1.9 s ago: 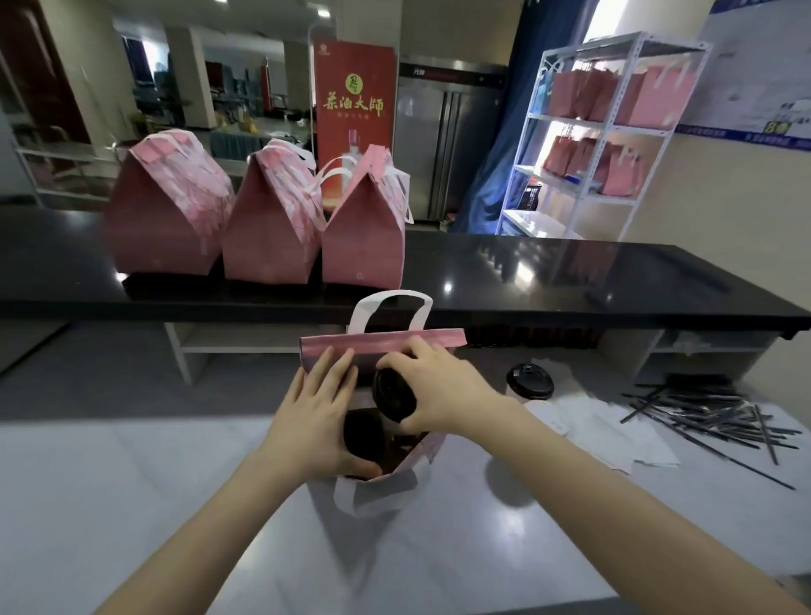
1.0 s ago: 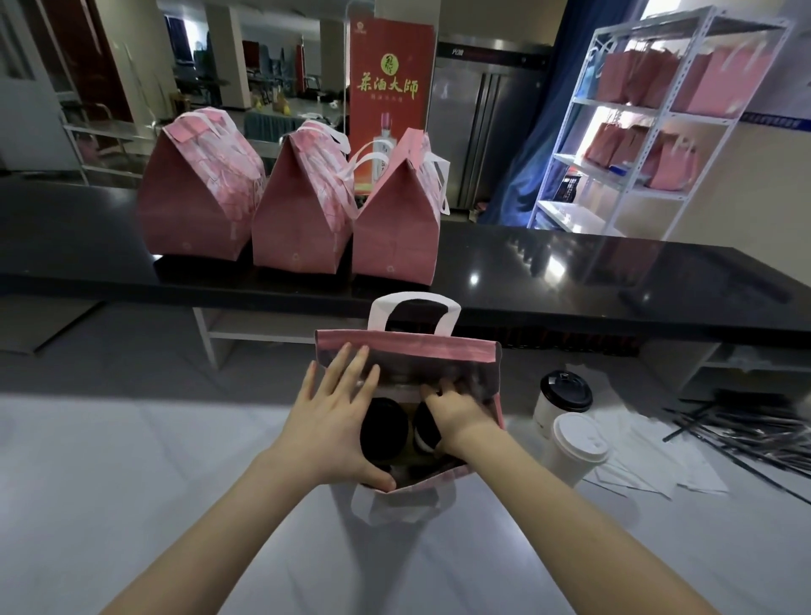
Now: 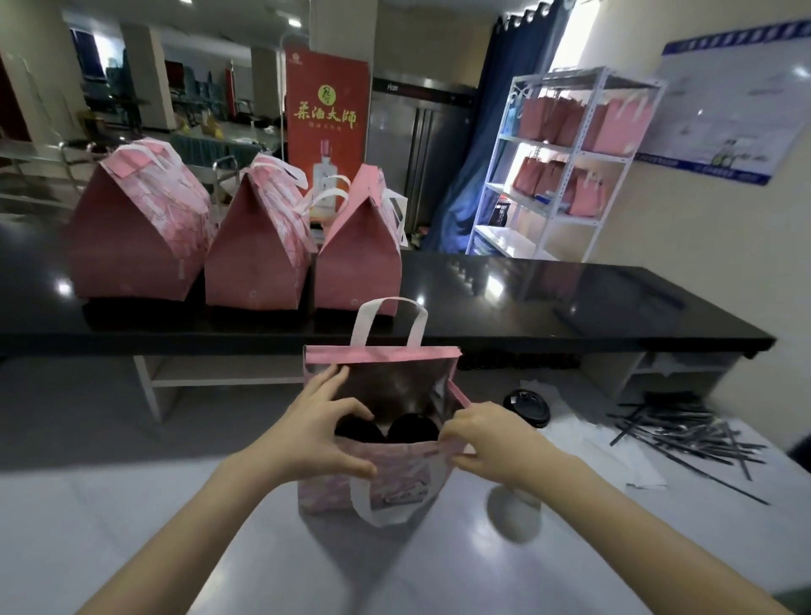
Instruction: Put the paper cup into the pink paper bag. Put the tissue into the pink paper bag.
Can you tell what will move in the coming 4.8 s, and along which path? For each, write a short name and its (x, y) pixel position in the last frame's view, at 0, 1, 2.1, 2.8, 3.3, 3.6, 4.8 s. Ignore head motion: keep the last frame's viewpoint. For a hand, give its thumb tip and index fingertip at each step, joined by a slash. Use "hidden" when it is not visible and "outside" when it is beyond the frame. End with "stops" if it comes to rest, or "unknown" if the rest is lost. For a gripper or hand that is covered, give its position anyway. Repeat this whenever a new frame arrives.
pink paper bag with white handles: (380, 437) (356, 448) (356, 448) (356, 448) (356, 448) (356, 448) (389, 454)
white tissue: (408, 399) (615, 452) (600, 449) (617, 434) (614, 406) (544, 379) (417, 426)
left hand: (380, 470)/(376, 420) (579, 445)/(577, 439) (583, 440)/(574, 425) (609, 442)/(614, 431) (594, 401)/(598, 382) (476, 389)/(483, 373) (418, 424)/(360, 364)
right hand: (444, 457)/(445, 444) (618, 433)/(608, 424) (625, 465)/(613, 461) (626, 444)/(624, 437) (611, 402)/(610, 393) (548, 372)/(556, 365) (422, 389)/(412, 381)

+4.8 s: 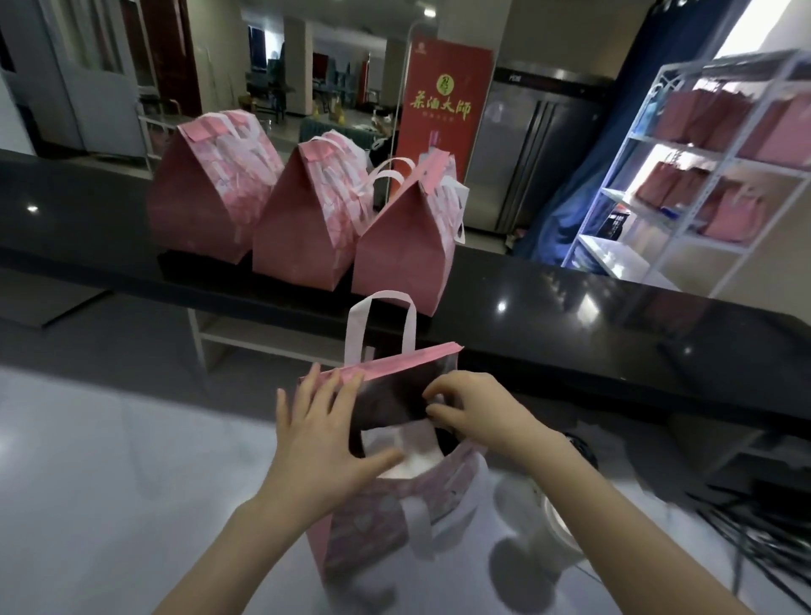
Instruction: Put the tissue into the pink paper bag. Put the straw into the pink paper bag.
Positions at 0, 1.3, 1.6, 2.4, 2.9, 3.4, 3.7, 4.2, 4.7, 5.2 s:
pink paper bag with white handles: (395, 463) hidden hidden (377, 446) (377, 446) (377, 446) (377, 446) (382, 459) (391, 458) (381, 447)
black wrapped straws: hidden (757, 543) (758, 568) (766, 551) (730, 513) (575, 446) (450, 372) (373, 423) hidden hidden
left hand: (403, 445)/(359, 362) (743, 564)/(746, 554) (737, 558)/(740, 528) (746, 540)/(746, 512) (708, 499)/(713, 490) (556, 464)/(557, 439) (376, 433)/(364, 387) (371, 469)/(321, 382) (385, 468)/(343, 368) (353, 421)/(335, 345)
right hand: (427, 406)/(420, 393) (775, 571)/(770, 570) (748, 563)/(758, 568) (796, 579)/(779, 563) (765, 529)/(747, 518) (601, 448)/(586, 438) (491, 389)/(479, 376) (419, 414)/(402, 415) (424, 400)/(415, 388) (448, 417)/(413, 355)

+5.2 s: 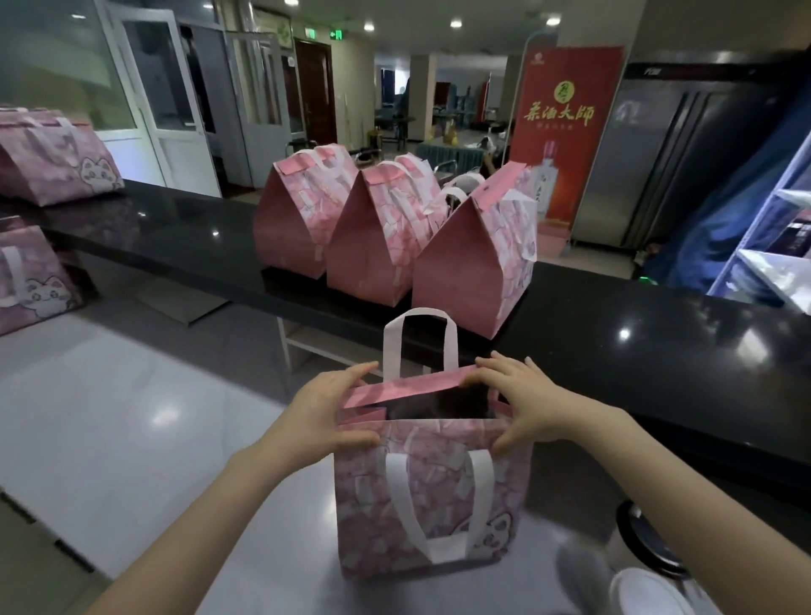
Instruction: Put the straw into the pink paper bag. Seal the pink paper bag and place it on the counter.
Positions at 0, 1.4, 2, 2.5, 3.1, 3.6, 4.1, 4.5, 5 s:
pink paper bag with white handles: (433, 472) (418, 463) (417, 463) (415, 464) (412, 462) (413, 462) (402, 467) (369, 498) (348, 526)
left hand: (381, 439)/(374, 361) (347, 388)/(356, 386) (356, 394)/(364, 374) (397, 400)/(395, 387) (405, 384)/(390, 390) (349, 393)/(351, 387) (337, 400)/(334, 399) (324, 467)/(309, 477) outside/(300, 544)
right hand: (488, 453)/(457, 379) (482, 413)/(474, 404) (487, 414)/(477, 400) (446, 406)/(447, 393) (419, 390)/(426, 393) (480, 420)/(479, 401) (472, 416)/(476, 391) (428, 518)/(441, 487) outside/(369, 556)

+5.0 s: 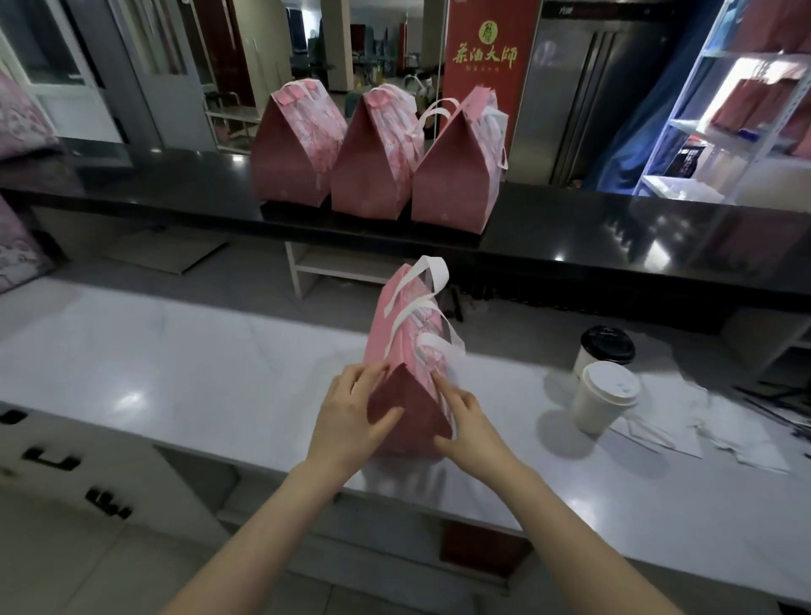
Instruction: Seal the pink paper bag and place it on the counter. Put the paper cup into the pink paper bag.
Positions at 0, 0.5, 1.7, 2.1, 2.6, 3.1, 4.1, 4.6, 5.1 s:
pink paper bag with white handles: (409, 361) (370, 346) (133, 153) (191, 154) (220, 146) stops
pink paper bag with white handles: (18, 247) (18, 247) (18, 247) (18, 247) (18, 247) (18, 247) outside outside (163, 300)
left hand: (399, 410)/(387, 365) (341, 422)/(330, 359) (91, 188)/(69, 130) (153, 179)/(144, 130) (186, 172)/(179, 129) (144, 176)/(146, 152) outside outside (42, 294)/(45, 275)
right hand: (429, 438)/(434, 368) (379, 410)/(394, 348) (146, 190)/(132, 117) (191, 182)/(191, 125) (218, 173)/(221, 125) (193, 168)/(190, 141) outside outside (122, 291)/(122, 292)

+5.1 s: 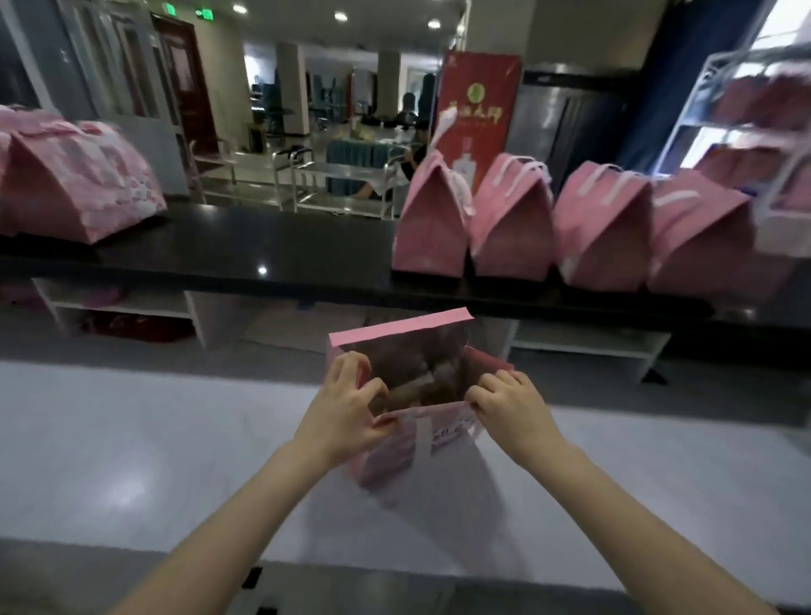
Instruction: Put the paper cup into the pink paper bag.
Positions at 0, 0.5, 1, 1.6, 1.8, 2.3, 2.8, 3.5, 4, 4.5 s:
pink paper bag with white handles: (412, 399) (692, 442) (773, 407) outside outside outside outside outside outside outside
paper cup with white lid: hidden outside outside outside outside outside outside (802, 433) (784, 438) (756, 436)
left hand: (401, 424)/(384, 397) (681, 468)/(664, 431) (767, 409)/(749, 381) outside/(788, 368) outside/(809, 378) outside outside outside outside outside/(809, 364)
right hand: (476, 408)/(470, 408) (783, 490)/(773, 483) outside outside outside outside outside outside/(788, 408) (809, 459)/(762, 409) (776, 450)/(732, 417)

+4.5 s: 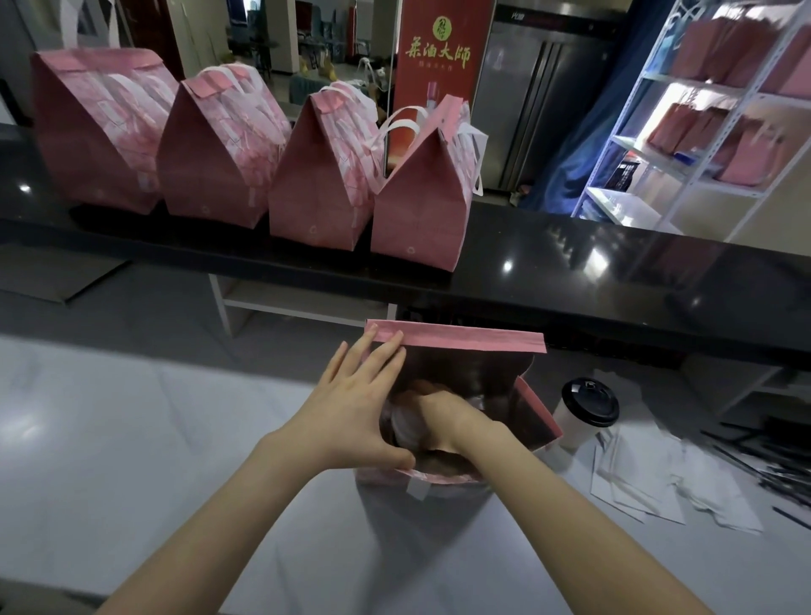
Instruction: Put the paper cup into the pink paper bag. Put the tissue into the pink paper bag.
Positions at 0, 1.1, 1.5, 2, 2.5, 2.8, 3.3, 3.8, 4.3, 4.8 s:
pink paper bag with white handles: (456, 408) (443, 409) (453, 411) (452, 424) (463, 424) (461, 421) (457, 414) (443, 416) (451, 415) (449, 405)
paper cup with white lid: (408, 421) (425, 424) (425, 424) (425, 424) (425, 424) (425, 424) (425, 424) (425, 424) hidden hidden
paper cup with black lid: (584, 412) (583, 412) (623, 382) (546, 430) (492, 442) (478, 446) (462, 431) (468, 411) (468, 411) hidden
left hand: (415, 454)/(406, 339) (435, 436)/(438, 335) (445, 461)/(442, 338) (457, 480)/(431, 373) (454, 499)/(429, 369) (448, 487)/(425, 359) (444, 481)/(420, 356) (429, 454)/(421, 380) (434, 415)/(418, 413) (518, 404)/(517, 385)
right hand: (406, 440)/(392, 397) (578, 420)/(566, 378) (617, 412)/(613, 347) (543, 450)/(530, 359) (491, 449)/(475, 394) (480, 453)/(462, 405) (471, 439)/(448, 397) (455, 420)/(446, 375) (552, 407)/(551, 406) (596, 395)/(597, 370)

